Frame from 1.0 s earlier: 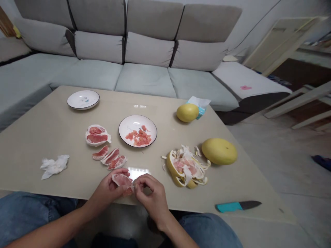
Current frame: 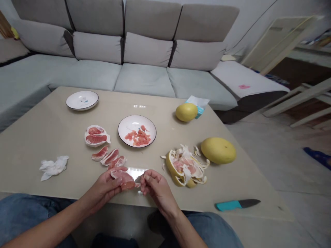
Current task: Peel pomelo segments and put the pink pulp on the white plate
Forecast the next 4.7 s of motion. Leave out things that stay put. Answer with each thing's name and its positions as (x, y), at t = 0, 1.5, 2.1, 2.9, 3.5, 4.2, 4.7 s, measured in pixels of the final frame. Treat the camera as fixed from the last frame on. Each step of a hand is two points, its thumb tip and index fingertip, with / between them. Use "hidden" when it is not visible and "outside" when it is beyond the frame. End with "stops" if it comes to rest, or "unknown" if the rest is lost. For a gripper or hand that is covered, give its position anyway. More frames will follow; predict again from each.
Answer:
pink pomelo segment: (124, 180) (125, 180) (125, 184) (120, 175) (125, 178) (130, 175) (125, 178)
left hand: (123, 177)/(126, 169) (121, 174)/(126, 171) (121, 176)/(130, 178) (118, 171)/(123, 172) (121, 174)/(128, 172) (130, 182)/(131, 170) (131, 186)/(123, 172)
right hand: (144, 174)/(143, 180) (134, 184)/(132, 187) (134, 188)/(134, 191) (178, 161)/(177, 157) (178, 161)/(175, 158) (136, 182)/(132, 182) (132, 183)/(130, 185)

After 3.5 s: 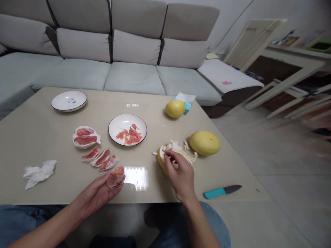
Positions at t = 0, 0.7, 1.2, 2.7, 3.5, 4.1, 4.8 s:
pink pomelo segment: (116, 177) (121, 174) (116, 178) (119, 189) (119, 182) (122, 187) (118, 182)
left hand: (112, 174)/(119, 171) (120, 180)/(122, 168) (121, 185)/(114, 172) (126, 205)/(128, 175) (125, 198)/(122, 171) (127, 198)/(128, 175) (122, 188)/(122, 169)
right hand: (167, 156)/(165, 153) (126, 180)/(123, 181) (123, 182)/(121, 183) (125, 196)/(123, 200) (123, 189)/(122, 193) (128, 199)/(122, 198) (126, 185)/(128, 180)

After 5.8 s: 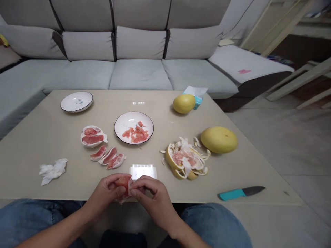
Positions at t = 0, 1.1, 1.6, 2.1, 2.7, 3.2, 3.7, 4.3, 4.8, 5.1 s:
left hand: (127, 186)/(130, 177) (123, 183)/(128, 172) (125, 185)/(129, 174) (123, 186)/(128, 175) (123, 184)/(127, 175) (124, 185)/(128, 178) (126, 186)/(129, 177) (123, 191)/(129, 187) (124, 185)/(129, 176) (127, 187)/(133, 180)
right hand: (130, 189)/(130, 191) (132, 191)/(133, 183) (134, 188)/(137, 192) (134, 188)/(137, 193) (134, 189)/(138, 194) (128, 198)/(135, 167) (130, 189)/(131, 191) (129, 201)/(127, 201) (128, 193)/(131, 193) (131, 195)/(132, 202)

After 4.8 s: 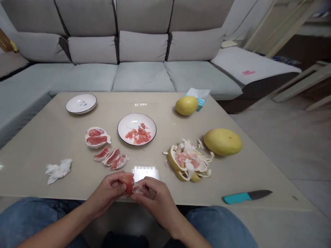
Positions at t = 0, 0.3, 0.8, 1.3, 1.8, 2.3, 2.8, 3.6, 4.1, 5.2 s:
pink pomelo segment: (128, 184) (129, 187) (129, 188) (129, 185) (130, 187) (122, 177) (122, 178) (124, 179) (130, 187) (130, 188)
left hand: (127, 185)/(133, 176) (131, 188)/(136, 180) (129, 188)/(135, 184) (134, 189)/(135, 178) (130, 185)/(134, 178) (122, 173)/(123, 169) (121, 176)/(124, 172) (123, 184)/(125, 172) (131, 189)/(129, 181) (128, 189)/(131, 178)
right hand: (132, 194)/(134, 193) (135, 195)/(136, 203) (134, 196)/(132, 201) (140, 188)/(135, 191) (138, 191)/(136, 196) (143, 182)/(140, 187) (193, 157)/(189, 151) (198, 153)/(198, 151) (158, 172)/(153, 169) (138, 191)/(133, 193)

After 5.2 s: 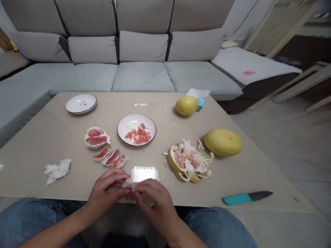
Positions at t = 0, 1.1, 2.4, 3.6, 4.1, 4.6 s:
pink pomelo segment: (129, 189) (131, 193) (129, 188) (129, 187) (127, 182) (126, 184)
left hand: (128, 189)/(131, 179) (132, 190)/(133, 181) (133, 192)/(135, 182) (132, 189)/(129, 166) (130, 185)/(130, 175) (130, 185)/(132, 176)
right hand: (138, 192)/(133, 194) (139, 193)/(135, 196) (134, 192)/(134, 191) (138, 184)/(136, 185) (136, 186)/(139, 180) (136, 191)/(135, 180)

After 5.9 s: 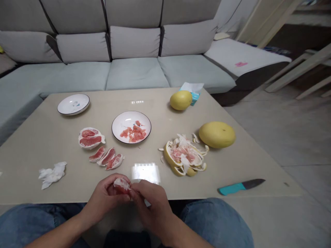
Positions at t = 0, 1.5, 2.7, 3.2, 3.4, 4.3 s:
left hand: (132, 198)/(128, 183) (130, 194)/(129, 175) (129, 200)/(130, 178) (132, 204)/(132, 190) stops
right hand: (131, 193)/(127, 199) (131, 192)/(130, 202) (133, 191)/(136, 201) (139, 201)/(145, 210) (138, 195)/(143, 206) (137, 191)/(132, 193)

